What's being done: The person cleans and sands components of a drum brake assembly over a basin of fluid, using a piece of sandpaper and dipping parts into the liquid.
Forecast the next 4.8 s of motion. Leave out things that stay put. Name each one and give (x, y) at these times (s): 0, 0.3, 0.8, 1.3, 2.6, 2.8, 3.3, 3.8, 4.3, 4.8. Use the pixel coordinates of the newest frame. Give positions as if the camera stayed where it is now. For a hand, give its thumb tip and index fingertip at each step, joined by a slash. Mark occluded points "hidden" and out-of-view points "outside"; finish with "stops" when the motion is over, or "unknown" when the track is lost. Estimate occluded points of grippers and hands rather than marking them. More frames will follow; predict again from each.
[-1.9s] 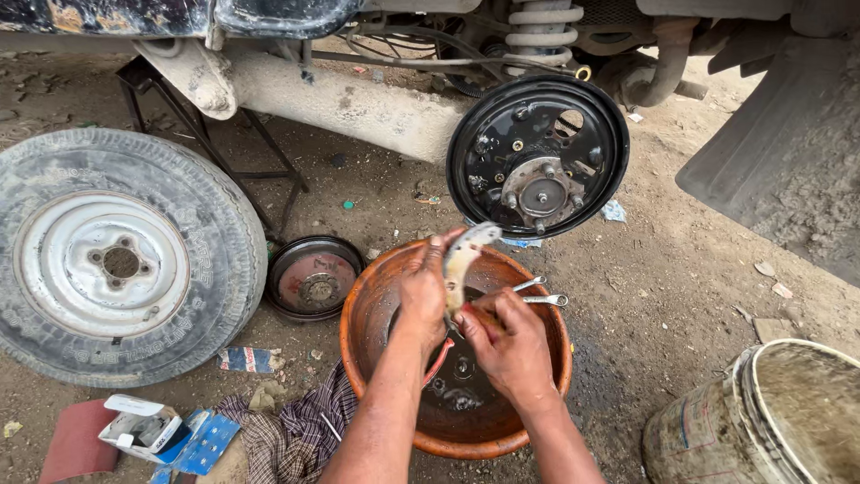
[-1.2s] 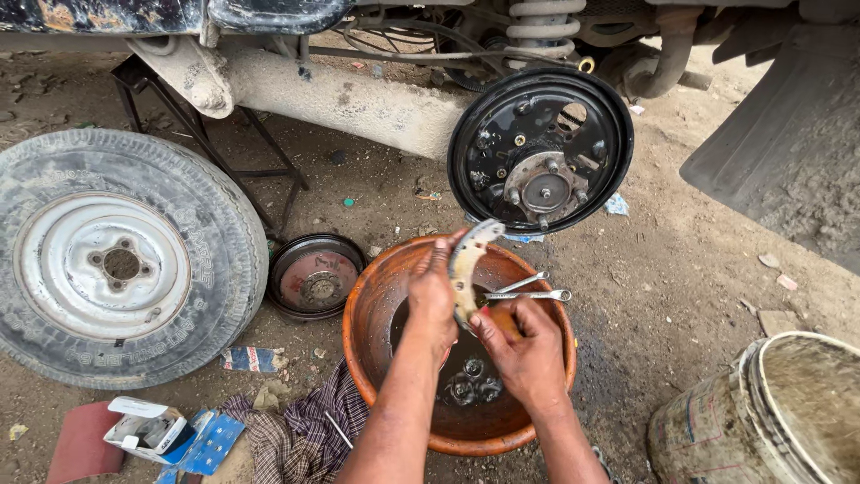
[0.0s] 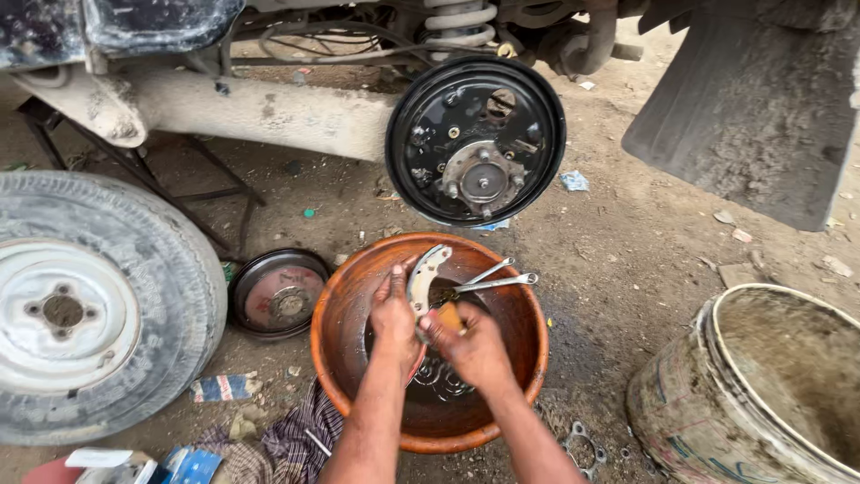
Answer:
curved metal brake shoe: (421, 285) (428, 306) (416, 294) (440, 282) (453, 314) (454, 306) (435, 318) (452, 319) (451, 326) (472, 323)
small orange and red brush: (447, 319) (447, 327) (448, 326) (458, 315) (500, 285) (502, 308) (459, 333) (472, 303) (470, 296) (491, 291)
left hand: (406, 275)/(426, 267) (409, 290)/(427, 281) (395, 282)/(415, 271) (410, 272)/(432, 260) (437, 311)/(458, 279) (444, 312)/(454, 278) (428, 292)/(439, 273) (444, 293)/(456, 283) (444, 312)/(453, 302) (461, 319)/(471, 310)
right hand: (434, 316)/(437, 317) (433, 327)/(441, 333) (431, 330)/(454, 339) (439, 316)/(453, 315) (500, 286)/(491, 271) (498, 282)/(495, 285) (438, 328)/(447, 331) (457, 299)/(467, 293) (459, 296)/(469, 297) (477, 292)/(487, 287)

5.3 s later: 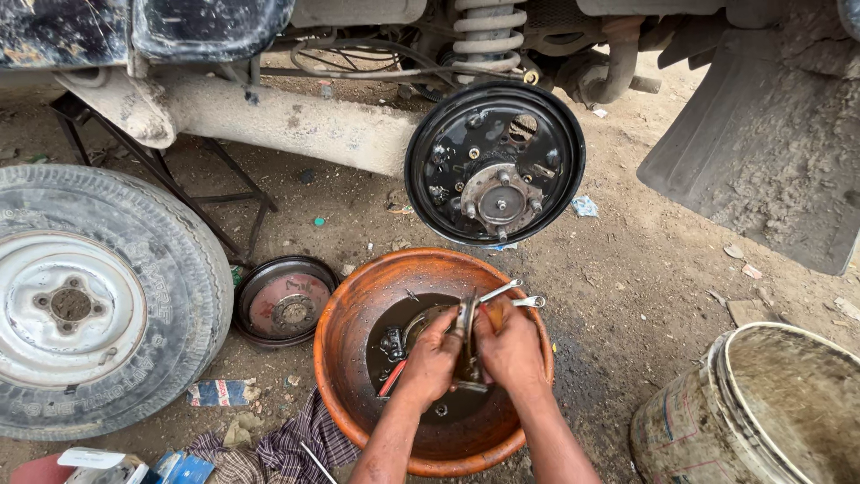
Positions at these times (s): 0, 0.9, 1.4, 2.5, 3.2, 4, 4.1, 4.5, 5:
curved metal brake shoe: (468, 339) (434, 345) (446, 348) (413, 307) (371, 303) (379, 299) (373, 293) (357, 281) (371, 309)
small orange and red brush: (493, 315) (449, 297) (463, 316) (446, 328) (448, 386) (417, 346) (415, 343) (442, 377) (452, 364)
left hand: (460, 327)/(462, 302) (424, 319)/(435, 310) (431, 305)/(443, 299) (400, 293)/(417, 288) (344, 296)/(380, 285) (355, 285)/(388, 278) (351, 283)/(383, 274) (339, 280)/(377, 269) (342, 296)/(383, 291)
right hand: (475, 316)/(482, 308) (446, 307)/(455, 303) (446, 321)/(459, 324) (434, 326)/(444, 324) (453, 401)/(449, 383) (408, 339)/(408, 328) (410, 339)/(408, 329) (450, 374)/(444, 370) (448, 364)/(444, 354)

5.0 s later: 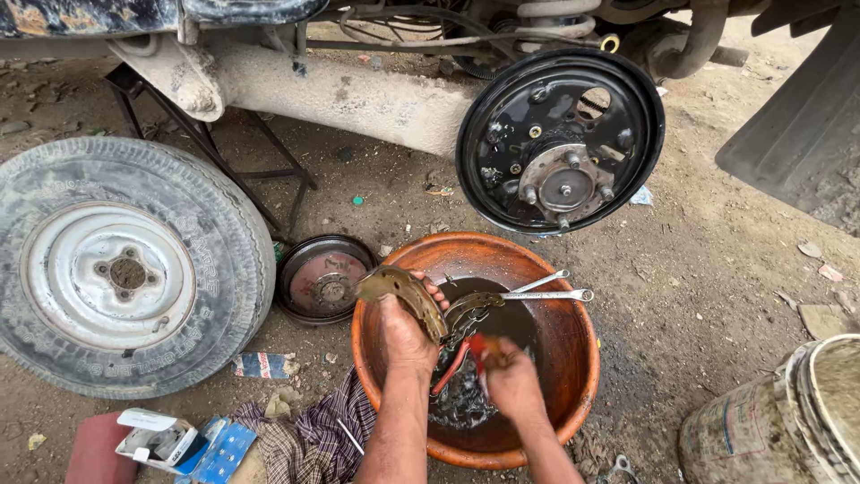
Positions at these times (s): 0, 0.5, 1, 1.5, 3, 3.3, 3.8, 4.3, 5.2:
curved metal brake shoe: (408, 293) (453, 292) (437, 290) (426, 298) (490, 345) (485, 344) (449, 321) (503, 326) (427, 335)
small orange and red brush: (485, 354) (474, 311) (482, 342) (485, 369) (509, 304) (569, 294) (501, 360) (556, 300) (493, 353)
left hand: (380, 278)/(421, 276) (432, 271)/(464, 278) (419, 258)/(452, 272) (409, 279)/(430, 276) (494, 340)/(508, 319) (482, 339)/(495, 331) (445, 298)/(450, 288) (501, 319)/(497, 301) (410, 296)/(436, 294)
right hand: (482, 353)/(477, 343) (469, 320)/(470, 311) (488, 344)/(484, 337) (483, 373)/(478, 375) (505, 295)/(517, 298) (547, 293)/(551, 287) (491, 359)/(484, 355) (540, 288)/(538, 291) (486, 350)/(481, 349)

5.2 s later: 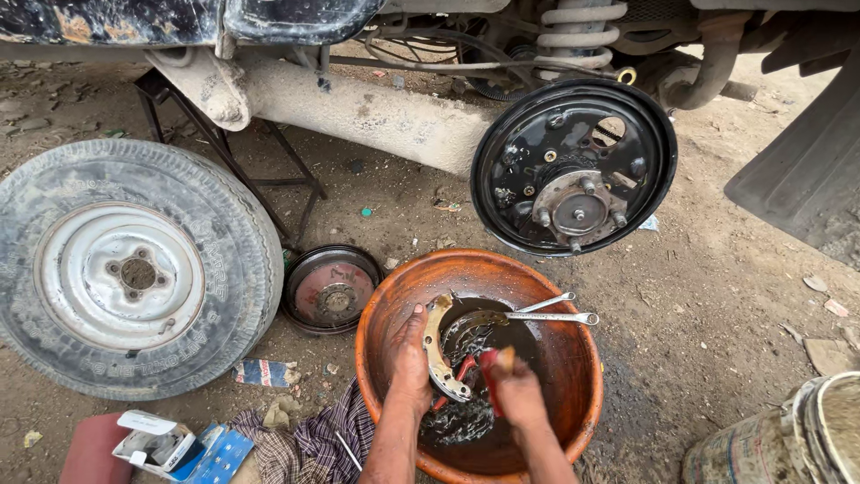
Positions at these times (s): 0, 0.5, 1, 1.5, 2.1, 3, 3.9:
curved metal brake shoe: (434, 347) (490, 344) (494, 355) (494, 349) (435, 341) (455, 317) (448, 323)
small orange and red brush: (497, 368) (510, 332) (527, 323) (522, 334) (470, 374) (469, 333) (484, 394)
left hand: (419, 307)/(444, 307) (484, 319)/(494, 304) (487, 325)/(499, 313) (491, 321)/(499, 308) (412, 299)/(440, 305) (441, 308)/(450, 293) (439, 315)/(438, 295)
right hand: (490, 365)/(484, 363) (503, 328)/(504, 330) (517, 318)/(516, 331) (507, 327)/(513, 333) (461, 377)/(478, 372) (450, 332)/(463, 340) (491, 407)/(487, 386)

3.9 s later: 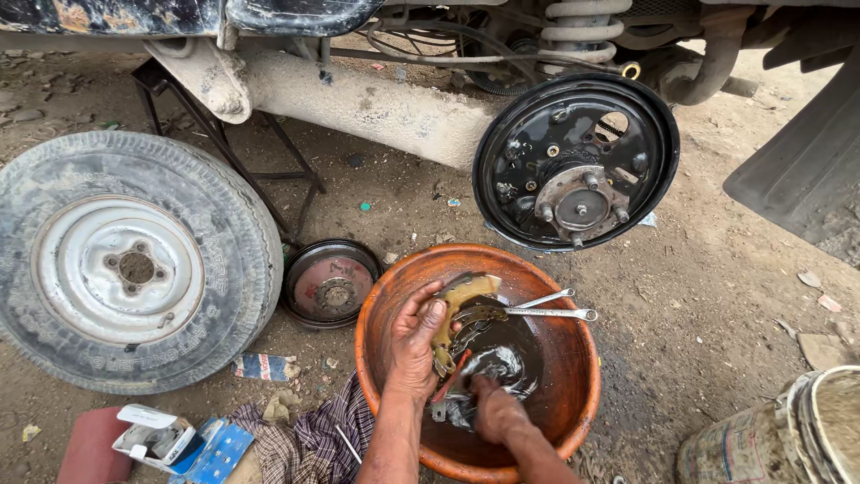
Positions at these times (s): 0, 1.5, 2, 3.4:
curved metal brake shoe: (449, 312) (448, 331) (461, 321) (437, 354)
small orange and red brush: (484, 383) (478, 353) (473, 351) (475, 374)
left hand: (440, 305)/(439, 285) (438, 317)/(441, 306) (458, 322)/(459, 306) (437, 346)/(431, 332)
right hand: (491, 395)/(486, 375) (476, 348)/(472, 353) (461, 350)/(468, 351) (481, 385)/(475, 374)

